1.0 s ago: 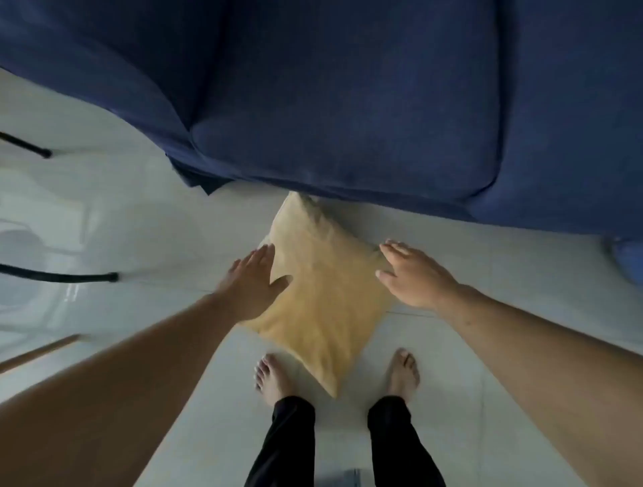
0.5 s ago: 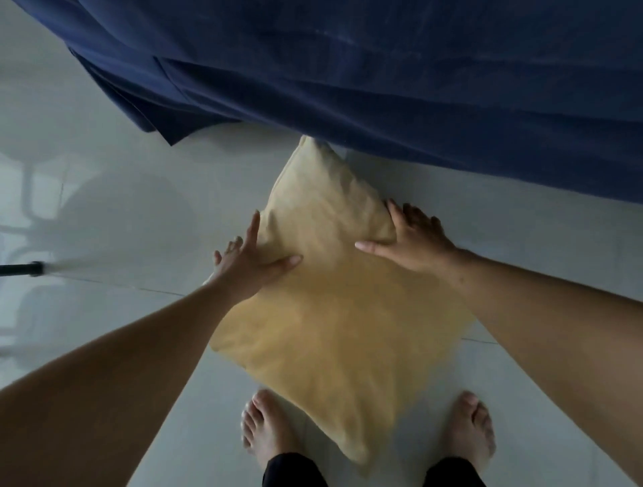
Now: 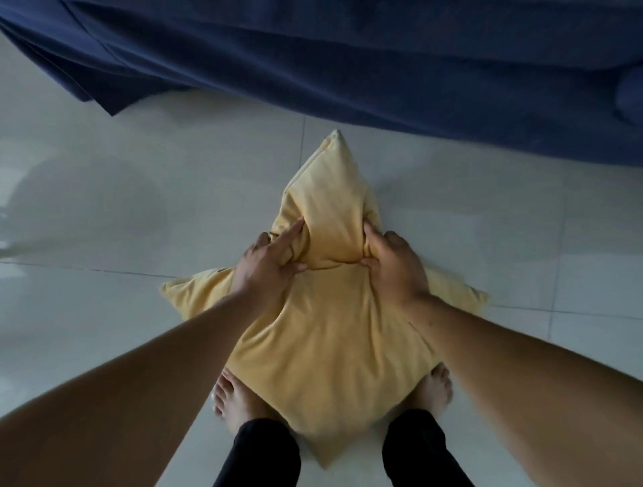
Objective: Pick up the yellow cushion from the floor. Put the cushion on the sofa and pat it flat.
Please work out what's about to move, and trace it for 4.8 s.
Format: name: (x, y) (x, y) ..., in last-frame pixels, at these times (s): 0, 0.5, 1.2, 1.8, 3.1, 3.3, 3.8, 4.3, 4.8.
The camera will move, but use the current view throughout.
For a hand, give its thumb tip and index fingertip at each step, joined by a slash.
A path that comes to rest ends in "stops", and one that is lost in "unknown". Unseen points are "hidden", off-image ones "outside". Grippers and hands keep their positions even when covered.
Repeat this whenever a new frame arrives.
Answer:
yellow cushion: (330, 301) (389, 367) hidden hidden hidden hidden hidden hidden hidden
left hand: (306, 262)/(299, 218) (346, 313)/(360, 240) unknown
right hand: (362, 259)/(365, 221) (493, 325)/(477, 255) unknown

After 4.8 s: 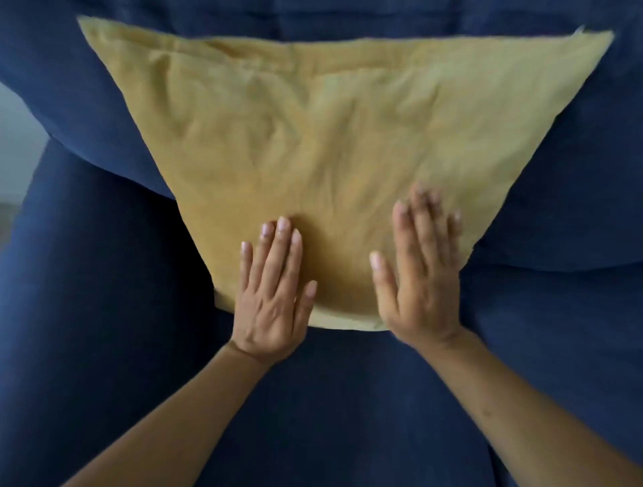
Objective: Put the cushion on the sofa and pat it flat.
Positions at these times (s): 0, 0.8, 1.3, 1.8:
left hand: (308, 278)/(291, 229) (302, 222)/(281, 176) (287, 133)/(262, 66) (231, 88)/(198, 28)
right hand: (381, 246)/(411, 195) (357, 242)/(373, 196) (367, 140)/(388, 75) (424, 90)/(469, 26)

